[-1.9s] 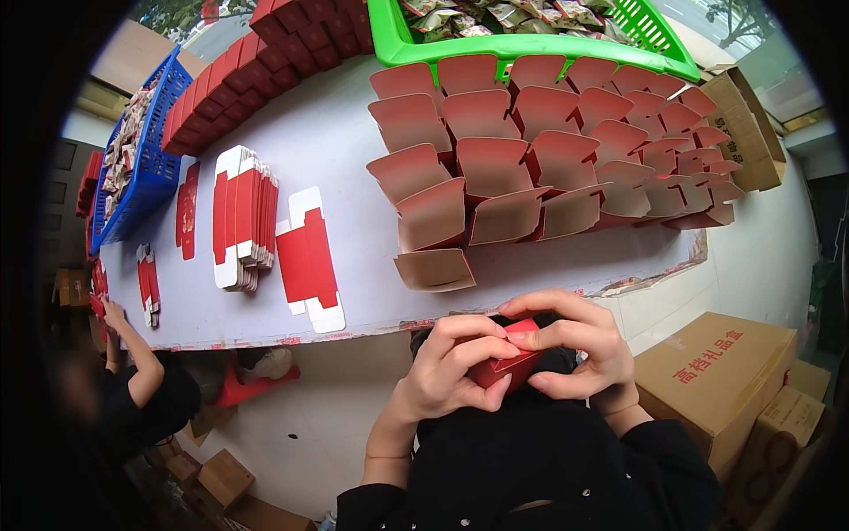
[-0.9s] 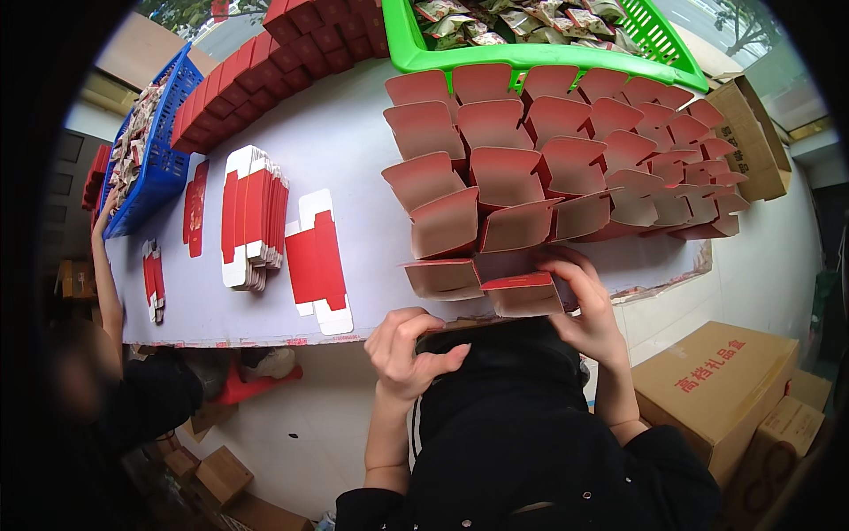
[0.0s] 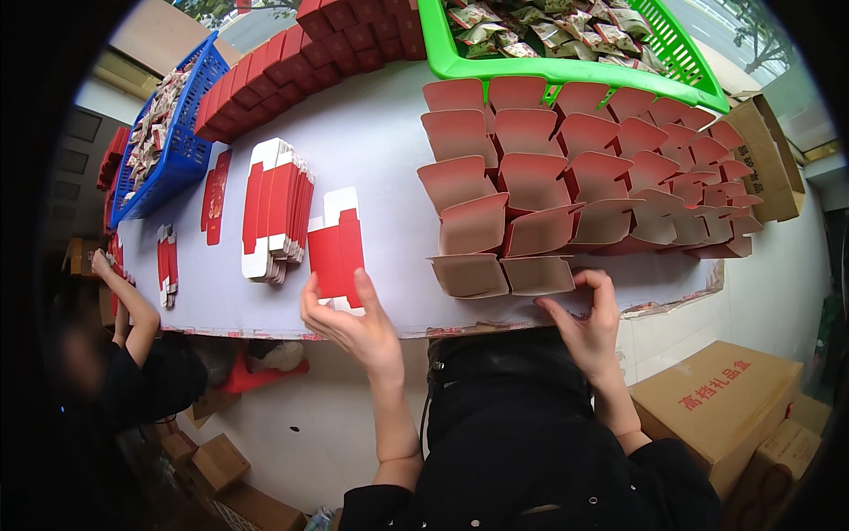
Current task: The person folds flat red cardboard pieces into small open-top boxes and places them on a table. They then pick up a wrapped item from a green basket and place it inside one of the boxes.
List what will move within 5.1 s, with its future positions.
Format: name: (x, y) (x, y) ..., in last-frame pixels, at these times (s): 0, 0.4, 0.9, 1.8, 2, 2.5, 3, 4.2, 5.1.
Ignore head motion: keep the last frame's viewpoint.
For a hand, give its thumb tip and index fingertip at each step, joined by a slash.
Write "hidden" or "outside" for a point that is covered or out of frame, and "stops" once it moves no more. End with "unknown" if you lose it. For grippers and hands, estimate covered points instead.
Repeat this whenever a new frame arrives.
red cardboard box: (337, 256) (329, 263) (391, 369) (538, 372) (529, 365) (554, 364) (548, 365) (546, 378) (591, 342)
left hand: (376, 270)/(315, 277) (346, 271)/(301, 280) (365, 381)/(339, 372) (523, 414)/(532, 334) (517, 401)/(515, 339) (535, 392)/(538, 361) (537, 395)/(522, 362) (535, 391)/(542, 353) (394, 312)/(381, 299)
right hand: (544, 300)/(573, 278) (545, 305)/(573, 291) (513, 380)/(535, 366) (523, 391)/(555, 357) (529, 399)/(576, 354) (538, 389)/(552, 351) (564, 366)/(564, 331) (558, 369)/(554, 355) (604, 336)/(622, 300)

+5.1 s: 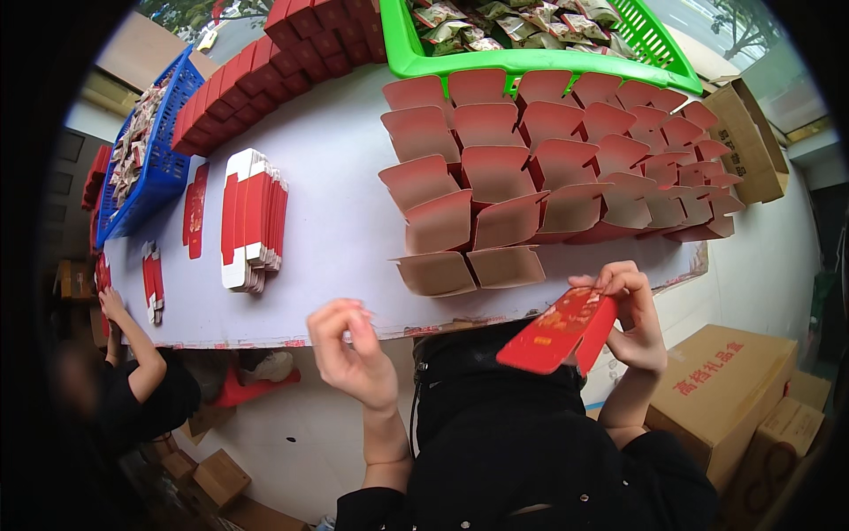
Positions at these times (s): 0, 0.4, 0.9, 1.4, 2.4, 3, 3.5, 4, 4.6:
red cardboard box: (564, 332) (556, 290) (572, 253) (564, 248) stops
thick stack of flat red cartons: (252, 219) (252, 219) (252, 219) (250, 222) (307, 360) (331, 399) (388, 411) (257, 411) (253, 253)
left hand: (369, 314)/(354, 302) (278, 247)/(227, 249) (246, 209)/(215, 226) (249, 217)/(238, 236) (345, 355)/(324, 336) (371, 369)/(296, 380) (378, 396)/(350, 405) (280, 428)/(258, 380) (255, 246)/(256, 232)
right hand: (584, 326)/(599, 289) (586, 291)/(587, 257) (563, 278)/(578, 250) (567, 284)/(588, 271) (358, 377)/(352, 353) (380, 408)/(388, 405) (443, 384)/(399, 376) (554, 348)/(550, 348) (552, 347)/(563, 328)

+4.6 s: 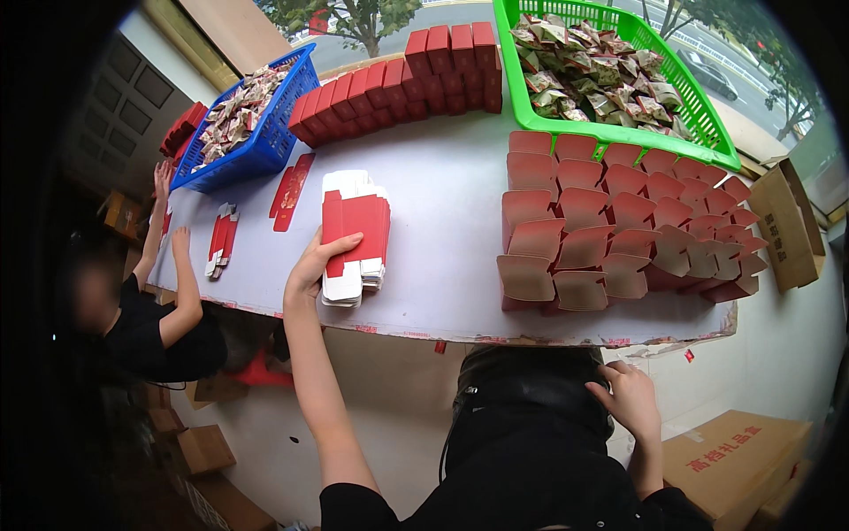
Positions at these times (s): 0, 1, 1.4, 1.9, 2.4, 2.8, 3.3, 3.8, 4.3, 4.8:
small bunch of flat red cartons: hidden (343, 202) (436, 236) stops
red cardboard box: hidden hidden (391, 219) (525, 380) (564, 396) (569, 411) (568, 409) (583, 388) (579, 399) (578, 401)
left hand: (357, 232)/(353, 224) (343, 215)/(324, 200) (396, 230)/(373, 222) (505, 389)/(470, 328) (534, 425)/(565, 369) (547, 440)/(557, 355) (531, 415)/(549, 352) (565, 406)/(555, 351) (561, 398)/(556, 377) (560, 404)/(562, 371)
right hand: (592, 386)/(604, 371) (557, 380)/(565, 359) (539, 389)/(543, 369) (525, 393)/(537, 364) (548, 398)/(572, 372) (558, 431)/(575, 409) (566, 414)/(584, 360) (579, 386)/(591, 347) (587, 387)/(584, 367) (575, 400)/(574, 376)

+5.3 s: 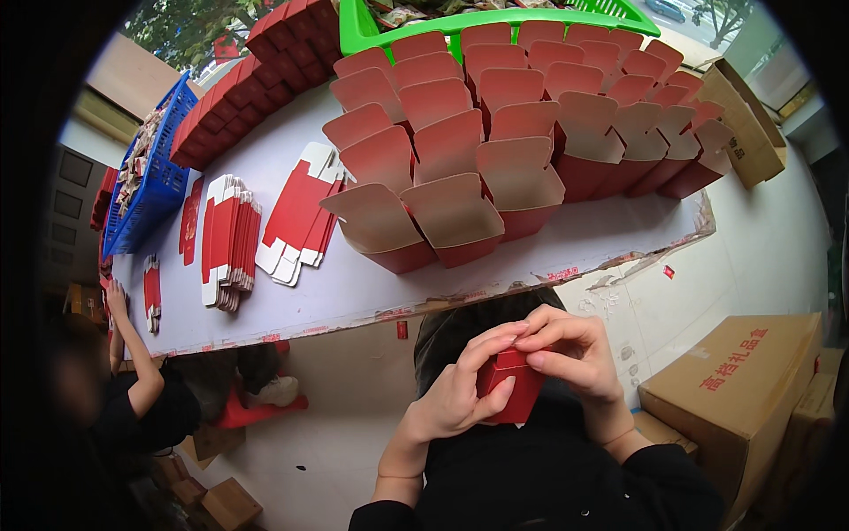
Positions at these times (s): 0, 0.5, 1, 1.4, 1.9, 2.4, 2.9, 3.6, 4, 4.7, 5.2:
red cardboard box: (511, 384) (507, 382) (599, 329) (597, 194) stops
red cardboard box: hidden hidden hidden hidden (276, 210) (426, 362) (484, 352) (513, 336) (499, 331) stops
left hand: (512, 383)/(511, 335) (510, 378)/(505, 344) (376, 313)/(374, 298) (309, 207)/(266, 200) (309, 217)/(230, 212) (477, 368)/(368, 322) (496, 346)/(435, 346) (516, 359)/(473, 326) (524, 357)/(485, 323) (520, 353)/(474, 308) (512, 353)/(479, 315)
right hand: (532, 361)/(518, 347) (525, 380)/(512, 352) (577, 323)/(583, 288) (585, 244)/(606, 209) (581, 242)/(608, 210) (505, 384)/(518, 366) (492, 367)/(510, 339) (509, 382)/(559, 323) (505, 358)/(512, 326) (504, 351)/(498, 315) (517, 334)/(506, 308)

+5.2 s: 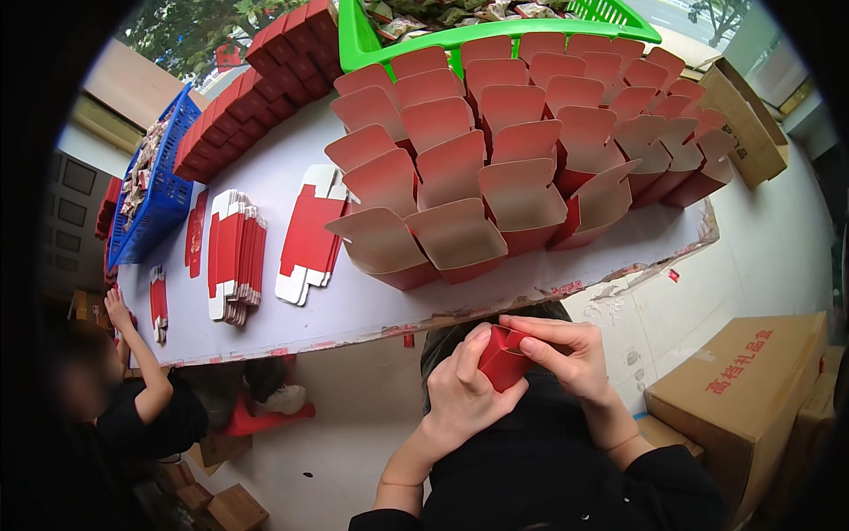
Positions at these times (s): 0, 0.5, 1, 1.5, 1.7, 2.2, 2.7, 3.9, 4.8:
red cardboard box: (503, 356) (517, 356) (633, 303) (649, 190) stops
red cardboard box: hidden hidden hidden hidden (293, 229) (395, 352) (493, 357) (491, 348) (503, 360)
left hand: (517, 365)/(483, 329) (523, 372)/(517, 333) (354, 308)/(328, 292) (331, 243)/(278, 231) (320, 246)/(257, 237) (444, 358)/(332, 325) (512, 367)/(500, 357) (522, 366)/(489, 342) (527, 381)/(495, 332)
right hand: (521, 347)/(510, 321) (522, 373)/(515, 329) (614, 310)/(628, 275) (626, 241)/(653, 211) (622, 242)/(651, 213) (583, 345)/(600, 316) (508, 381)/(516, 353) (506, 372)/(506, 338) (515, 372)/(503, 337)

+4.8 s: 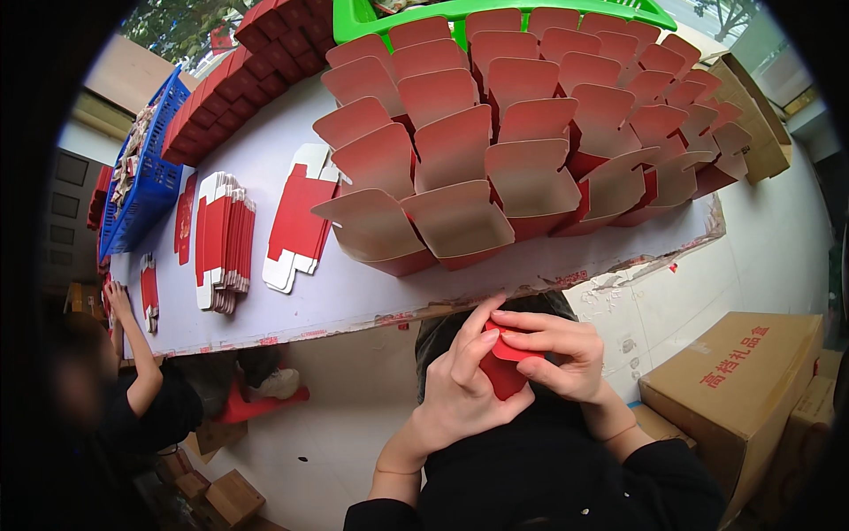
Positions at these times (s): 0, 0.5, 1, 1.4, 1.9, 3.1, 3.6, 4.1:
red cardboard box: (507, 361) (508, 362) (526, 370) (701, 246) (703, 187) stops
red cardboard box: hidden hidden hidden hidden (303, 216) (476, 388) (519, 373) (519, 353)
left hand: (527, 373)/(497, 325) (524, 372)/(506, 330) (535, 400)/(541, 354) (299, 248)/(266, 240) (313, 229)/(261, 221) (517, 400)/(492, 389) (531, 384)/(499, 374) (530, 376)/(510, 348)
right hand: (516, 365)/(504, 329) (529, 355)/(512, 327) (551, 378)/(532, 335) (668, 251)/(688, 228) (677, 226)/(694, 203) (510, 445)/(513, 362) (513, 414)/(537, 332) (540, 370)/(527, 343)

